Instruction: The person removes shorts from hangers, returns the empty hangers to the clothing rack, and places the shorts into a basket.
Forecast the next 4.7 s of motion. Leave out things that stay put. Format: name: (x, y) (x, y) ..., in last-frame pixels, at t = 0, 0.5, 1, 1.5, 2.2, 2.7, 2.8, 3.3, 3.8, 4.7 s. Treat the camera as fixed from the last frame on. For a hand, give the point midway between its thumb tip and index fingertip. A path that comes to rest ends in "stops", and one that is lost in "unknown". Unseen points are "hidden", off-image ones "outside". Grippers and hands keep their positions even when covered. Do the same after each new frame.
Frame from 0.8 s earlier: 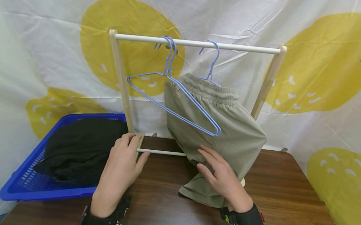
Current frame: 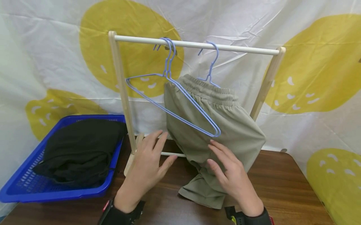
blue wire hanger: (209, 81) (209, 81) (209, 81) (209, 81) (209, 81) (208, 81) (208, 81) (208, 81) (208, 82) (223, 76)
left hand: (170, 142) (178, 142) (182, 139) stops
right hand: (204, 149) (214, 147) (220, 143) (228, 134) (239, 117) (238, 116) (237, 117) (239, 125) (241, 122) (252, 119)

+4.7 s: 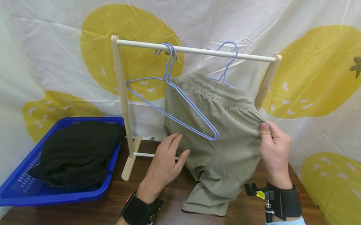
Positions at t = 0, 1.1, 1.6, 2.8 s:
blue wire hanger: (222, 81) (225, 90) (224, 91) hidden
left hand: (183, 140) (182, 140) (182, 131) unknown
right hand: (250, 123) (255, 130) (254, 131) unknown

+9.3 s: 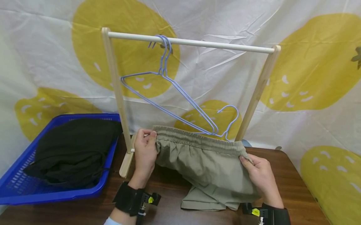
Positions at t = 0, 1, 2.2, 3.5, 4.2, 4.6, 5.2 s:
khaki shorts: (203, 164) (204, 163) (204, 170) (204, 170) (204, 173) stops
blue wire hanger: (224, 137) (223, 134) (219, 136) (222, 135) (214, 142) (210, 147) (207, 148)
left hand: (154, 131) (156, 138) (165, 147) (167, 153) (174, 137) (183, 144) (181, 145)
right hand: (232, 156) (229, 153) (227, 155) (229, 155) (225, 157) (223, 160) (228, 162)

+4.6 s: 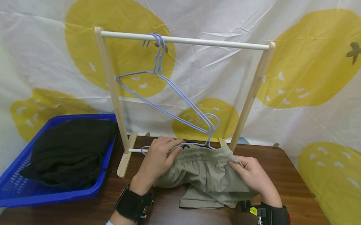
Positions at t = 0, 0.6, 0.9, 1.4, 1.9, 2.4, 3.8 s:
blue wire hanger: (207, 146) (204, 146) (202, 143) (198, 141) (196, 139) (194, 139) hidden
left hand: (180, 143) (178, 144) (176, 142) (172, 140) (170, 139) (169, 138) unknown
right hand: (221, 158) (226, 160) (230, 163) (232, 165) (235, 165) (241, 169) unknown

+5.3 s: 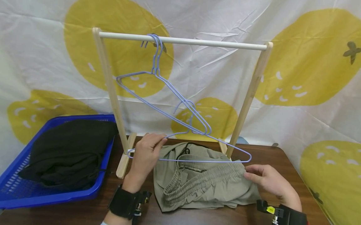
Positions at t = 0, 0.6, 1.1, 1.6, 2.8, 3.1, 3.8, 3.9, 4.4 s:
blue wire hanger: (190, 134) (193, 136) (197, 139) (200, 140) (205, 130) (207, 127) (216, 116) (217, 114) (227, 101)
left hand: (166, 137) (169, 139) (173, 140) (175, 140) (177, 138) stops
right hand: (236, 169) (239, 159) (237, 156) (236, 156) (243, 152) (244, 151) (250, 147) (251, 147) (258, 139)

